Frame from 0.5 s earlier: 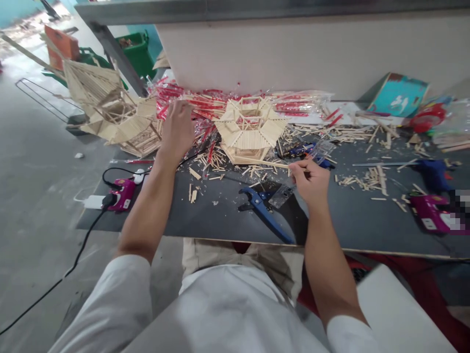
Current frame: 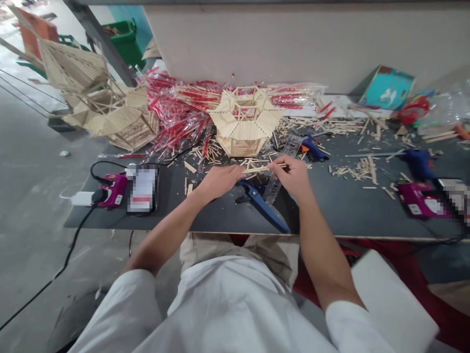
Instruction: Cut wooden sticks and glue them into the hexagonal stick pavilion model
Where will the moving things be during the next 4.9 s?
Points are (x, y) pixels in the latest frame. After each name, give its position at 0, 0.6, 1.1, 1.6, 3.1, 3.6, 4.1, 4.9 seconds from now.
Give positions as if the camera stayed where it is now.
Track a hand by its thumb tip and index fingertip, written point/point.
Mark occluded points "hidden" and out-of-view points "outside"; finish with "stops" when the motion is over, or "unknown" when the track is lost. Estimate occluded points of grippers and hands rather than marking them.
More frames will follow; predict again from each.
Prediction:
metal stencil ruler: (279, 175) (311, 168) (305, 165) (303, 162) (260, 193) (248, 173) stops
long wooden stick: (257, 169) (297, 138) (293, 136) (294, 136) (229, 162) (232, 150) (240, 161) (241, 162)
left hand: (244, 176)/(242, 172) (232, 176)/(235, 174) (230, 179)/(234, 177) (228, 176)/(225, 179) (225, 156)/(233, 163) (229, 158)/(231, 166) (233, 167)/(232, 174) (233, 167)/(234, 170)
right hand: (268, 165)/(271, 170) (320, 146)/(315, 154) (319, 143)/(312, 154) (317, 141)/(311, 154) (259, 167)/(263, 170) (264, 163)/(266, 148) (260, 167)/(262, 146) (266, 164)/(267, 165)

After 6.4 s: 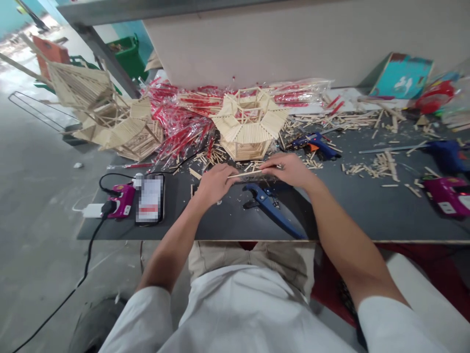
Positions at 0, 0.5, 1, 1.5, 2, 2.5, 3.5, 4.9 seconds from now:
metal stencil ruler: (251, 177) (249, 171) (254, 173) (247, 180) (251, 188) (253, 195) stops
long wooden stick: (248, 174) (242, 164) (244, 153) (241, 164) (251, 176) (247, 173) (244, 172) (248, 177)
left hand: (238, 177)/(237, 176) (231, 162)/(224, 163) (225, 138)/(225, 140) (222, 149)/(223, 149) (228, 153)/(229, 156) (235, 158)/(236, 160) (238, 161)/(238, 170) (240, 162)/(240, 170)
right hand: (261, 172)/(258, 172) (269, 178)/(268, 176) (267, 176)/(266, 173) (264, 185)/(263, 185) (257, 175)/(252, 174) (246, 178)/(244, 173) (246, 176)/(251, 182) (247, 178)/(253, 184)

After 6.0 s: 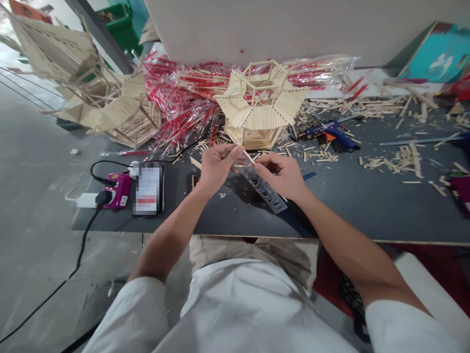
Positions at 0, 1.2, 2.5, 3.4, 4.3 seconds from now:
metal stencil ruler: (262, 186) (257, 175) stops
left hand: (245, 146)/(244, 154) (236, 140)/(235, 146) stops

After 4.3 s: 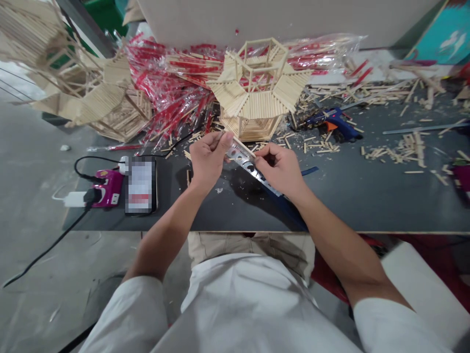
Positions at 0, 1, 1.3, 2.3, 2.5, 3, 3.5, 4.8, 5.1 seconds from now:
long wooden stick: (249, 151) (248, 151) (249, 151) (253, 157) (255, 161) (254, 160) (257, 158) (255, 158) (251, 157)
left hand: (232, 133)/(231, 139) (231, 132)/(231, 140) (231, 132)/(231, 138) (239, 163)/(248, 159) (239, 165)/(249, 160) (243, 164)/(250, 160) (244, 162)/(253, 157) (240, 162)/(249, 157) (238, 163)/(248, 157)
right hand: (255, 161)/(255, 162) (255, 161)/(257, 162) (256, 160)/(257, 161) (263, 165)/(262, 166) (263, 167)/(263, 168) (265, 164)/(264, 166) (266, 163)/(265, 164) (263, 163)/(259, 163) (260, 164)/(257, 164)

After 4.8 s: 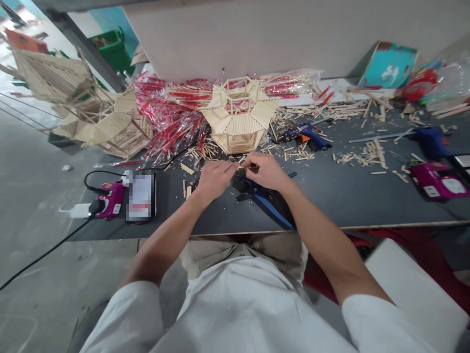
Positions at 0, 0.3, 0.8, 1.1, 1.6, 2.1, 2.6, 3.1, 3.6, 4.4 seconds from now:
metal stencil ruler: hidden hidden hidden hidden hidden (246, 172) (246, 172) (246, 172) (240, 170) (235, 161)
long wooden stick: (242, 168) (238, 166) (238, 165) (238, 167) (239, 168) (256, 166) (267, 161) (262, 161) (242, 142) (239, 135)
left hand: (229, 171)/(237, 167) (227, 172)/(236, 167) (226, 171)/(236, 165) (228, 170)/(236, 166) (230, 170)/(237, 169) (236, 172)/(240, 170) (238, 169)/(239, 170) (237, 169)/(237, 169) (222, 156)/(224, 157) (217, 153)/(220, 156)
right hand: (248, 171)/(245, 171) (246, 172)/(243, 172) (245, 169)/(243, 170) (245, 169)/(242, 170) (246, 169)/(243, 170) (270, 148)/(270, 149) (275, 154)/(274, 154) (251, 176)/(250, 167) (251, 175)/(248, 167) (256, 160)/(255, 159)

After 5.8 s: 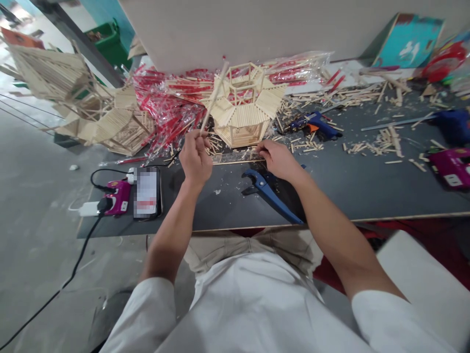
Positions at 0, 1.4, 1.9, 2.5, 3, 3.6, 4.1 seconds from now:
blue-handled cutter: (273, 195) (269, 193) (270, 187) (272, 174) (263, 169) stops
long wooden stick: (214, 97) (263, 143) (261, 142) (263, 140) (271, 144) stops
left hand: (200, 138)/(206, 135) (233, 155)/(238, 151) (231, 154)/(236, 151) (233, 158)/(240, 153) (235, 166)/(246, 158) stops
right hand: (263, 153)/(257, 154) (279, 212)/(276, 172) (284, 198)/(280, 184) (276, 187)/(280, 191) (264, 184)/(268, 188) (266, 186)/(264, 186) (266, 189)/(263, 186)

